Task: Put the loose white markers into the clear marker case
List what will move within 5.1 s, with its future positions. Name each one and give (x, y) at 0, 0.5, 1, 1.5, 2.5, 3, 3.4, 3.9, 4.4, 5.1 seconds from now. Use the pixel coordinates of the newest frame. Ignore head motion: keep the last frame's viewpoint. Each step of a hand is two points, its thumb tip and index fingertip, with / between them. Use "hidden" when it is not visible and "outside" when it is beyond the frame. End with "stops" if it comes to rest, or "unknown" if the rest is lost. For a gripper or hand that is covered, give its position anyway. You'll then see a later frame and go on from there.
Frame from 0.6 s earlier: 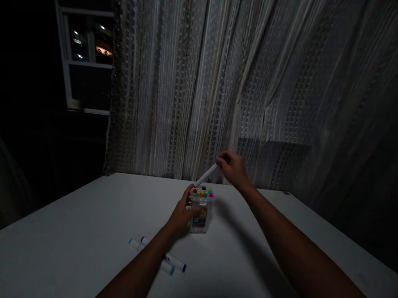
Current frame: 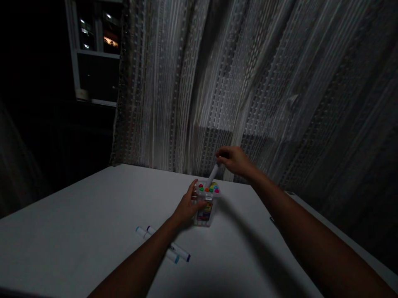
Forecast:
white marker with dark caps: (213, 174) (207, 180) (207, 184) hidden hidden hidden hidden hidden hidden hidden
white marker with purple caps: (172, 246) (172, 246) (172, 246) (172, 246) (172, 246) (180, 243) (185, 238) (182, 237) (177, 236) (202, 248)
left hand: (206, 201)/(197, 179) (206, 202)/(198, 180) (207, 202)/(199, 179) (207, 201)/(198, 179) (198, 198)/(194, 181) (180, 252)/(187, 248) (184, 243)/(191, 237) (185, 201)/(184, 204) (156, 232)/(159, 224) (195, 220)/(194, 224)
right hand: (218, 159)/(215, 160) (207, 169)/(206, 172) (207, 175)/(205, 177) (211, 175)/(208, 180) (209, 211)/(203, 205) (211, 212)/(204, 204) (211, 212)/(204, 205) (212, 212)/(204, 205) (211, 210)/(204, 206) (213, 211)/(208, 209)

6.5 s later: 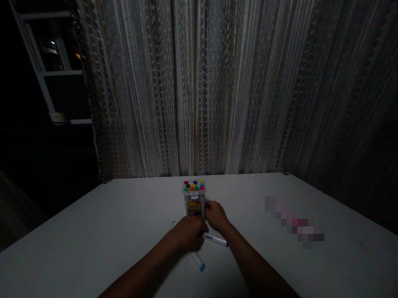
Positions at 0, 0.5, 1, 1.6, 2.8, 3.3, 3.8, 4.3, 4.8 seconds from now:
white marker with purple caps: (209, 238) (206, 228) (203, 216) (203, 212) hidden (173, 174) (186, 189) (200, 162) (196, 180)
left hand: (200, 238)/(207, 235) (201, 232)/(204, 230) (203, 222)/(208, 217) (208, 214)/(207, 208) unknown
right hand: (207, 208)/(201, 209) (208, 206)/(204, 205) (207, 206)/(204, 207) (207, 208)/(204, 208) (207, 210)/(202, 209) (208, 208)/(203, 208) (180, 199)/(180, 183) (199, 156)/(200, 150) (193, 174)/(189, 172)

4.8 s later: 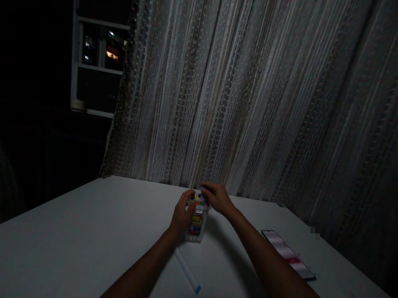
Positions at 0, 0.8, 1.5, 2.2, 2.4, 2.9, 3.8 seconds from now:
white marker with purple caps: (204, 195) (203, 203) (203, 201) (203, 201) (203, 201) (204, 201) (177, 208)
left hand: (195, 198)/(196, 191) (196, 205)/(195, 193) (196, 205)/(194, 192) (197, 205)/(194, 193) (197, 205)/(194, 193) (197, 205)/(195, 192) (189, 206)/(193, 197)
right hand: (203, 189)/(198, 186) (204, 197)/(203, 200) (214, 209)/(208, 212) (210, 211)/(202, 215) (218, 206)/(211, 205) (204, 198)/(201, 200) (200, 212)/(197, 217)

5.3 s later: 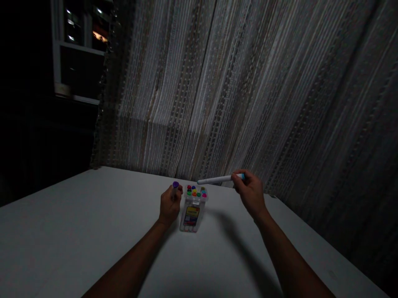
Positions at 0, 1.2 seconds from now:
white marker with light blue caps: (221, 179) (201, 184)
right hand: (231, 174)/(233, 176) (201, 181)/(194, 180)

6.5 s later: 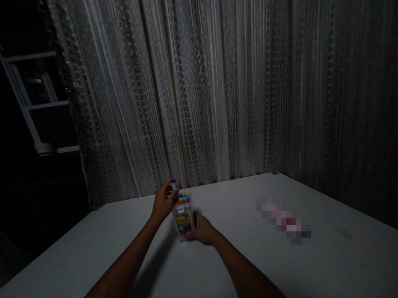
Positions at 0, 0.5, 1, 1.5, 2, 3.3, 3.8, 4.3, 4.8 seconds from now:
clear plastic marker case: hidden hidden (185, 213) (187, 213) (186, 214) (190, 197) (194, 183) stops
white marker with purple caps: (174, 190) (177, 198) hidden hidden hidden hidden hidden hidden hidden
left hand: (179, 187)/(177, 179) (177, 191)/(179, 195) (175, 192)/(177, 187) (166, 200)/(177, 202) (163, 203)/(172, 201) (176, 212)/(175, 204) (181, 223)/(182, 219) (182, 224)/(183, 220) (191, 224)/(190, 223)

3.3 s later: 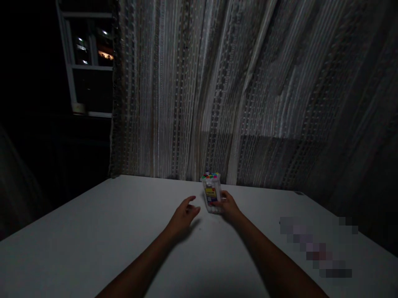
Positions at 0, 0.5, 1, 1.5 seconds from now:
clear plastic marker case: (212, 194) (214, 180) stops
left hand: (198, 206)/(195, 197) (199, 218)/(199, 213) (199, 219)/(199, 215) (210, 223)/(206, 220)
right hand: (213, 202)/(217, 193) (213, 192)/(213, 184) (216, 200)/(218, 188) (214, 228)/(210, 222)

